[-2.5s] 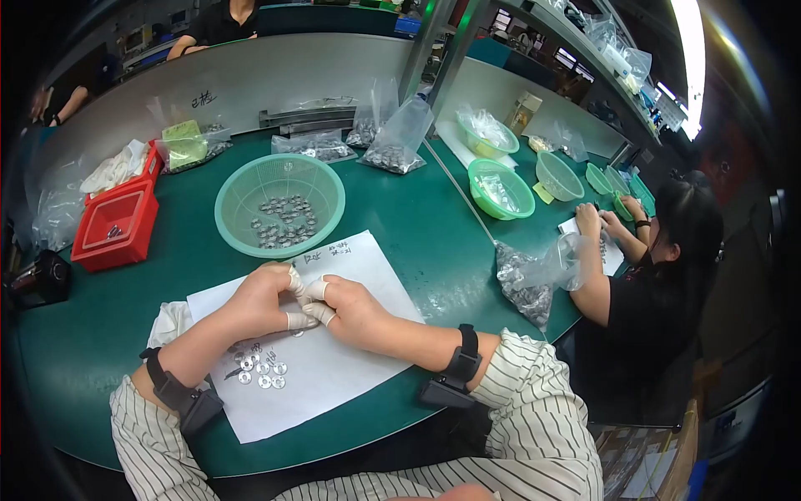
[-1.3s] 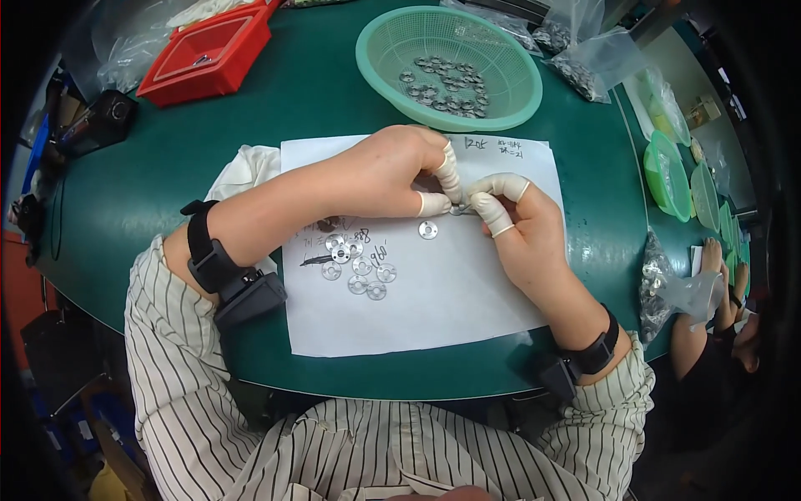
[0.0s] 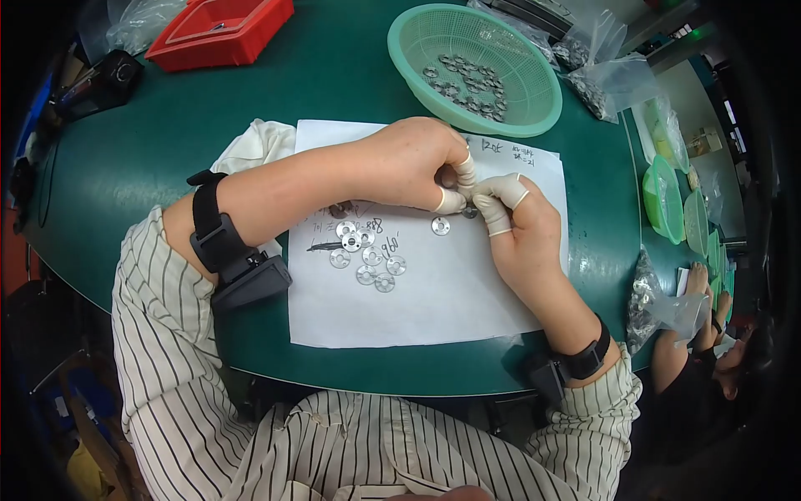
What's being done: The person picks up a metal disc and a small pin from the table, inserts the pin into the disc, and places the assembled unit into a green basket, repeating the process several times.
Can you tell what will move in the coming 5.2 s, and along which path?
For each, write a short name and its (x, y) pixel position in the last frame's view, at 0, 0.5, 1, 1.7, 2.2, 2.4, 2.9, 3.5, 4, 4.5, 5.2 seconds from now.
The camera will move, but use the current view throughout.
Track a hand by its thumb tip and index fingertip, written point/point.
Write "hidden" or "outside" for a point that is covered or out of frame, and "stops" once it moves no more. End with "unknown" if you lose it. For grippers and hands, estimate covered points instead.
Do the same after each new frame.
small metal pin: hidden hidden hidden (483, 186) (483, 188) (469, 201) hidden hidden hidden hidden hidden
silver metal disc: (441, 227) (441, 227) (441, 227) (441, 227) (441, 227) (464, 218) (468, 220) (471, 220) (470, 220) (463, 219) hidden
left hand: (452, 200)/(455, 191) (454, 198)/(454, 186) (454, 195)/(451, 183) (453, 223)/(458, 212) (441, 210)/(449, 190) (446, 216)/(449, 201) (450, 208)/(456, 198) (453, 211)/(456, 195) (456, 207)/(457, 190) (453, 214)/(456, 189) (451, 214)/(453, 192)
right hand: (481, 192)/(482, 189) (491, 188)/(488, 185) (472, 197)/(470, 190) (496, 173)/(490, 170) (492, 177)/(488, 173) (480, 191)/(477, 187) (482, 206)/(484, 203) (491, 197)/(488, 193) (478, 201)/(476, 197) (466, 201)/(467, 193) (466, 222)/(467, 214)

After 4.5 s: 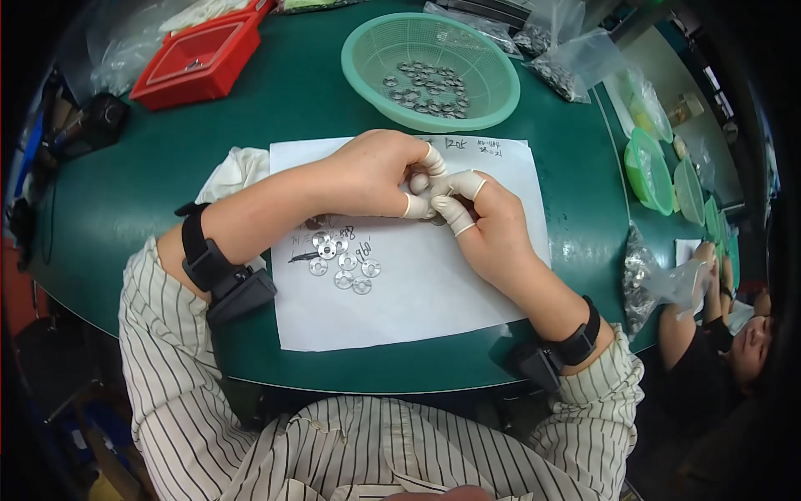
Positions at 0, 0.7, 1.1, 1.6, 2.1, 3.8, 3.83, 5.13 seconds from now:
silver metal disc: (436, 218) hidden hidden (437, 216) (443, 210) (445, 215) (444, 215) (453, 211)
left hand: (426, 214)/(429, 190) (425, 214)/(426, 193) (421, 209)/(424, 190) (430, 221)/(431, 204) (425, 208)/(433, 201) (426, 204)/(432, 196) (427, 204)/(433, 196) (436, 200)/(440, 184)
right hand: (438, 200)/(438, 193) (439, 220)/(439, 212) (434, 214)/(434, 206) (452, 189)/(451, 183) (458, 191)/(456, 179) (453, 207)/(453, 200) (452, 209)/(452, 203) (458, 194)/(458, 188)

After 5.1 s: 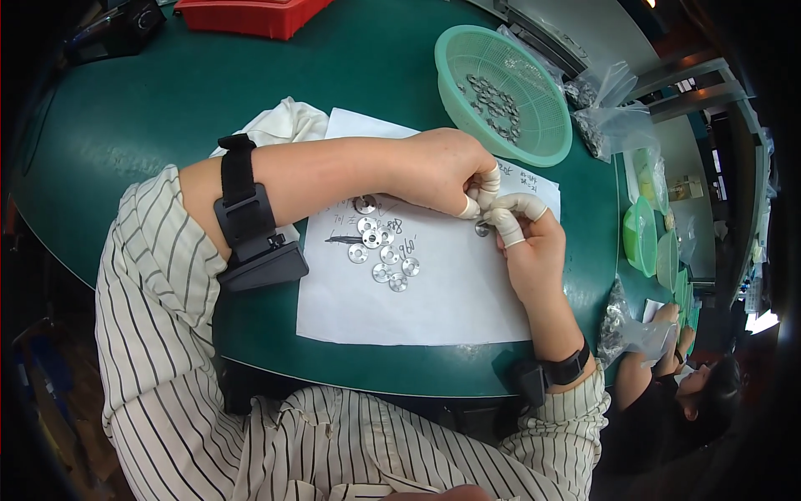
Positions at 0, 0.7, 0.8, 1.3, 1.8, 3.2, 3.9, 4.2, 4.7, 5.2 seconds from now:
silver metal disc: hidden hidden hidden hidden hidden (450, 219) (466, 223) (471, 224) stops
left hand: (470, 214)/(476, 200) (468, 212)/(476, 190) (465, 214)/(471, 195) (478, 208)/(483, 197) (371, 210)/(375, 174) (397, 258)/(396, 247) (456, 222)/(454, 206) (457, 218)/(459, 204) (464, 219)/(463, 206) (462, 217)/(465, 207)
right hand: (491, 213)/(491, 208) (481, 210)/(483, 205) (492, 204)/(491, 198) (498, 197)/(498, 191) (496, 199)/(494, 192) (487, 201)/(488, 192) (487, 207)/(486, 200) (483, 217)/(484, 210) (486, 219)/(487, 214) (482, 221)/(485, 218)

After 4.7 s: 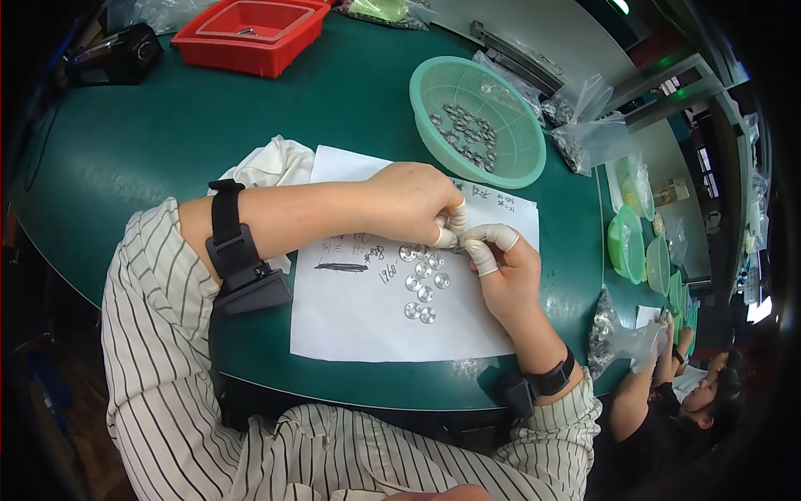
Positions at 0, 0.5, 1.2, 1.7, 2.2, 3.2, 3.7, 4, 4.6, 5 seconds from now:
right hand: (467, 241)/(468, 236) (462, 244)/(465, 240) (471, 239)/(471, 234) (460, 238)/(463, 233) (469, 237)/(469, 229) (459, 240)/(459, 235) (480, 218)/(478, 215) (473, 223)/(473, 218) (462, 238)/(464, 231) (462, 237)/(464, 230)

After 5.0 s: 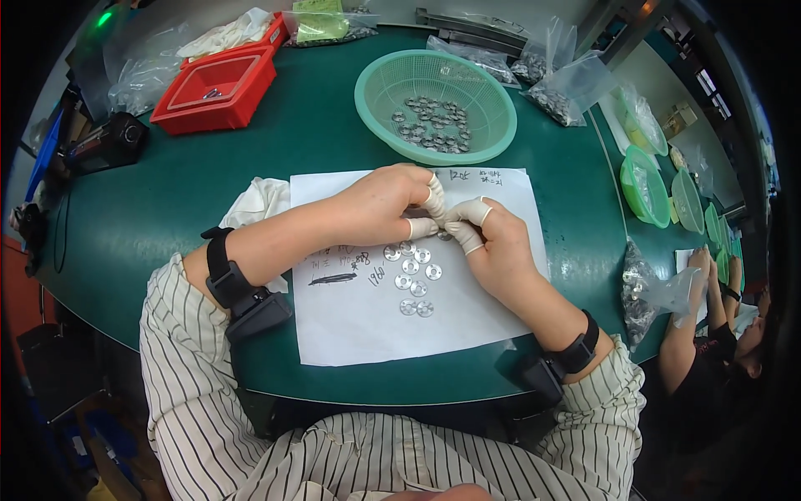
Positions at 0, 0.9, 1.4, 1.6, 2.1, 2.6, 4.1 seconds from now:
silver metal disc: (433, 272) (433, 272) (433, 272) (433, 272) (433, 272) (433, 272) (443, 234)

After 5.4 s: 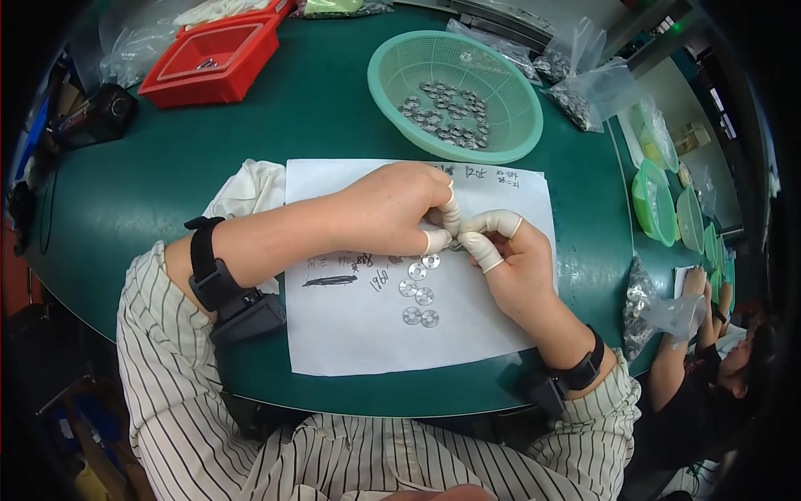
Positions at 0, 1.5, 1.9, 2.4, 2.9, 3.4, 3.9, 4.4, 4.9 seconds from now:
left hand: (438, 237)/(441, 229) (444, 226)/(447, 213) (445, 243)/(449, 227) (437, 236)/(446, 222) stops
right hand: (463, 238)/(465, 229) (457, 234)/(457, 227) (480, 211)/(479, 204) (472, 211)/(472, 204) (463, 230)/(465, 220) (461, 232)/(463, 224) (462, 240)/(464, 228) (461, 248)/(463, 240) (456, 242)/(458, 238)

